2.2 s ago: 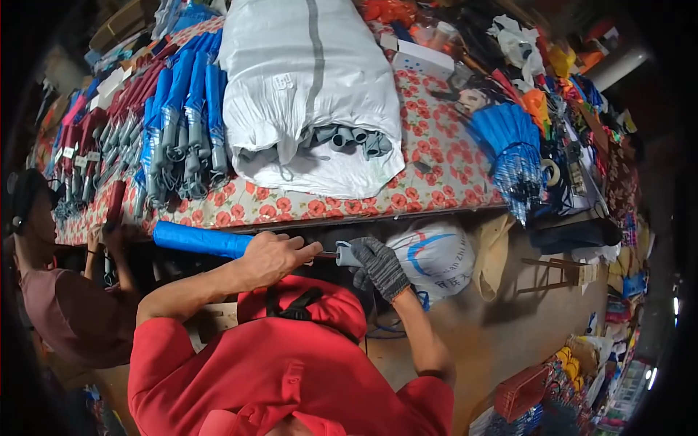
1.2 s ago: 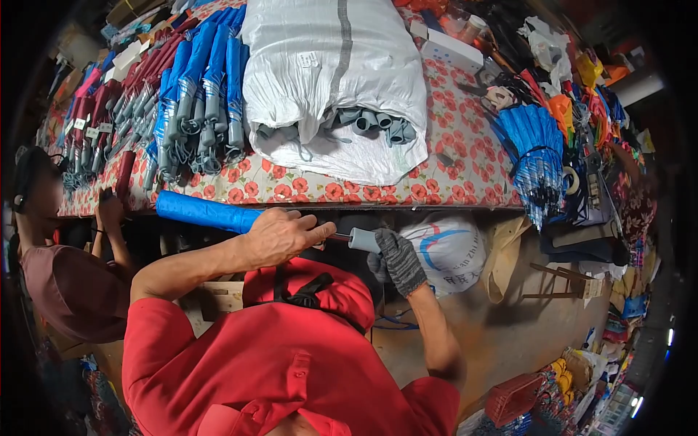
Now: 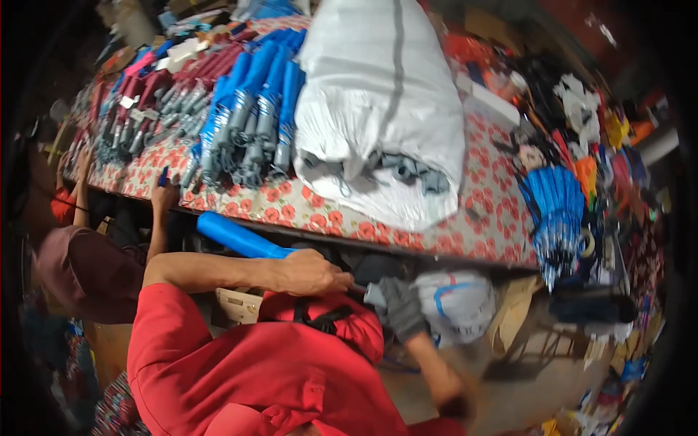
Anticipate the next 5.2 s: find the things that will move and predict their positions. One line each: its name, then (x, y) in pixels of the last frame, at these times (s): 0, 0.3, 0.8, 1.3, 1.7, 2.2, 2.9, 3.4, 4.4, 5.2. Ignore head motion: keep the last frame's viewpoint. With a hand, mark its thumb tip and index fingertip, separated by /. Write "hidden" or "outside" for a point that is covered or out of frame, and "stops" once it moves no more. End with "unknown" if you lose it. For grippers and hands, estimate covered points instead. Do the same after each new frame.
folded blue umbrella: (278, 256) (283, 243) (260, 266) (239, 256) (262, 258) (265, 256) (266, 288) (277, 249) (299, 229) (312, 153)
gray plastic umbrella handle: (375, 294) (381, 296) (372, 284) (380, 293) (365, 292) (368, 279) (362, 308) (369, 277) (355, 283) (326, 206)
left hand: (343, 293)/(339, 284) (348, 292)/(338, 281) (335, 291)/(330, 290) (335, 304)/(332, 302) (334, 312)/(330, 309) (335, 282)/(331, 272) (338, 303)/(331, 302) (339, 277)/(334, 265) (337, 267)/(338, 256) (250, 148)/(238, 129)
right hand: (372, 303)/(378, 281) (365, 305)/(370, 289) (368, 289)/(373, 273) (373, 295)/(371, 284) (362, 292)/(365, 279) (372, 271)/(370, 263) (368, 305)/(373, 286) (370, 275)/(371, 270) (360, 289)/(364, 282) (318, 199)/(320, 203)

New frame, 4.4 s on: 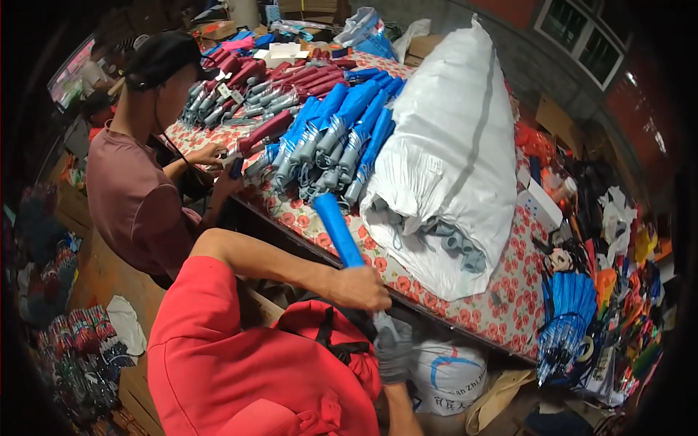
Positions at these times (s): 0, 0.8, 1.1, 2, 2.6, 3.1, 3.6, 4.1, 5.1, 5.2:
folded blue umbrella: (352, 259) (387, 198) (388, 161) (388, 157) (391, 159) (397, 157) (402, 154) (395, 152) (385, 159) (383, 160)
bunch of folded blue umbrellas: (327, 142) (327, 142) (327, 142) (344, 139) (341, 144) (352, 145) (353, 141) (344, 145) stops
gray plastic umbrella handle: (384, 324) (383, 248) (380, 190) hidden hidden hidden hidden hidden hidden hidden
left hand: (373, 305)/(377, 296) (334, 170)/(328, 148) (324, 136)/(314, 121) (336, 120)/(312, 117) (326, 125)/(302, 122) (334, 128)/(321, 129) (339, 143)/(324, 124) (323, 129)/(321, 129) (309, 142)/(305, 145) (299, 132)/(303, 141)
right hand: (387, 330)/(391, 325) (379, 239)/(378, 243) (373, 195)/(393, 186) (374, 178)/(384, 174) (378, 177)/(387, 171) (383, 179)/(391, 173) (387, 174)/(392, 176) (381, 173)/(391, 171) (368, 178)/(376, 174) (368, 180)/(377, 173)

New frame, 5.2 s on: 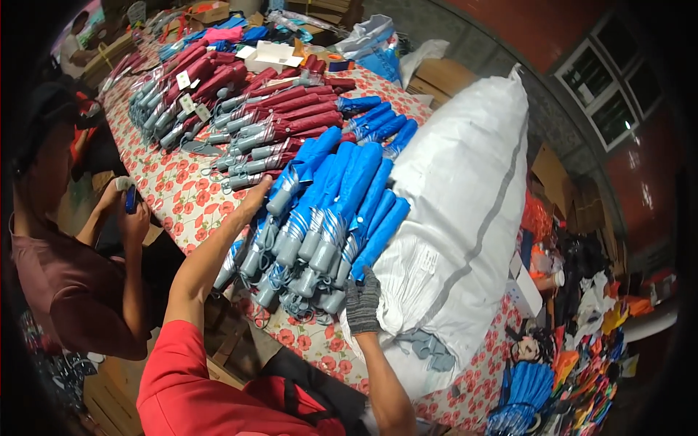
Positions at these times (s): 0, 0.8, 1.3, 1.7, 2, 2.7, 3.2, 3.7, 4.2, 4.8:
large white woven sack with gray stripe: (449, 223) (449, 223) (468, 252) (464, 239) (469, 238) (452, 234) (455, 249) (453, 241) (443, 231) (456, 264)
left hand: (275, 183)/(278, 189) (292, 205)/(296, 191) (423, 300)/(434, 287) (434, 289)/(438, 283) (468, 261)/(485, 254) (406, 273)/(418, 252) (384, 290)/(394, 274) (373, 296)/(374, 273) (405, 308)/(404, 279) (408, 334)/(413, 314)
right hand: (351, 278)/(363, 268) (397, 395)/(398, 393) (398, 358)/(403, 353) (422, 308)/(426, 298) (448, 295)/(454, 284) (459, 275)/(462, 275) (442, 361)/(448, 352) (460, 357)/(470, 358) (482, 359)/(481, 354) (473, 399)/(484, 392)

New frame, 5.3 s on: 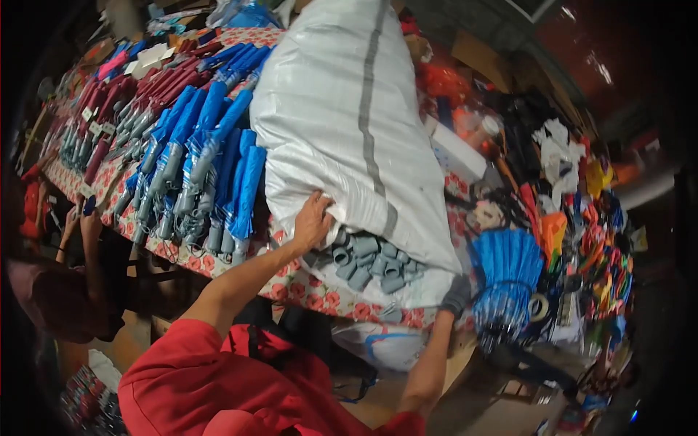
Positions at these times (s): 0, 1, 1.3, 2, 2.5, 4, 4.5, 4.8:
large white woven sack with gray stripe: (344, 142) (316, 154) stops
left hand: (328, 214)/(329, 201) (198, 244)/(208, 230) (182, 236)/(191, 225) (218, 219)/(221, 201) (202, 178)/(199, 156) (287, 305)/(306, 301) (277, 289)/(298, 294) (273, 282)/(298, 285)
right hand: (453, 278)/(460, 275) (366, 287)/(372, 283) (366, 286)/(371, 284) (372, 289)/(375, 286) unknown

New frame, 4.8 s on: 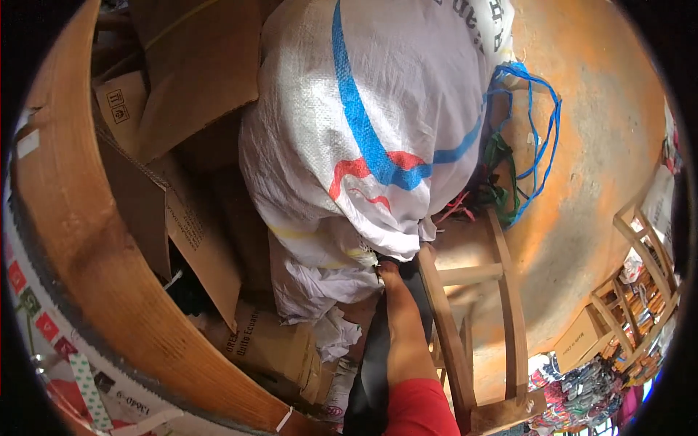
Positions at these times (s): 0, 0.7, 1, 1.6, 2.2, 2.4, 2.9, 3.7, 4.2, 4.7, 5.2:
gray plastic umbrella handle: hidden hidden hidden (402, 416) outside outside hidden hidden hidden hidden hidden
left hand: (299, 414)/(282, 411) outside outside outside outside outside (192, 432)/(166, 428) outside (311, 428)/(281, 434) (308, 428)/(279, 435) (312, 431)/outside
right hand: (378, 258)/(380, 252) (376, 242)/(379, 224) (339, 219)/(341, 207) (383, 424)/(421, 380) outside (392, 407)/(389, 372) (530, 308)/(535, 292) (499, 341)/(505, 316) (505, 341)/(510, 321) (499, 339)/(501, 319) (496, 304)/(498, 285)

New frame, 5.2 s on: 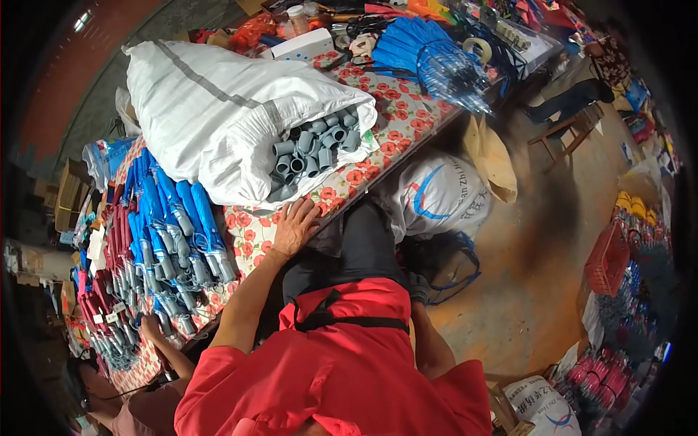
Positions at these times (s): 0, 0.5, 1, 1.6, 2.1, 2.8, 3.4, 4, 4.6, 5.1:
left hand: (316, 227)/(318, 206) (319, 226)/(318, 207) (317, 228)/(316, 208) (317, 227)/(316, 206) (311, 236)/(311, 215) (307, 241)/(309, 219) (308, 238)/(311, 217) (309, 260)/(309, 239) (309, 251)/(310, 231) (315, 239)/(311, 215)
right hand: (410, 270)/(409, 274) (411, 268)/(412, 273) (409, 272)/(409, 277) (412, 276)/(410, 281) (411, 276)/(410, 275) (406, 273)/(403, 267) (402, 285)/(403, 280) (424, 298)/(412, 296) (448, 279)/(441, 276) (444, 154)/(447, 150)

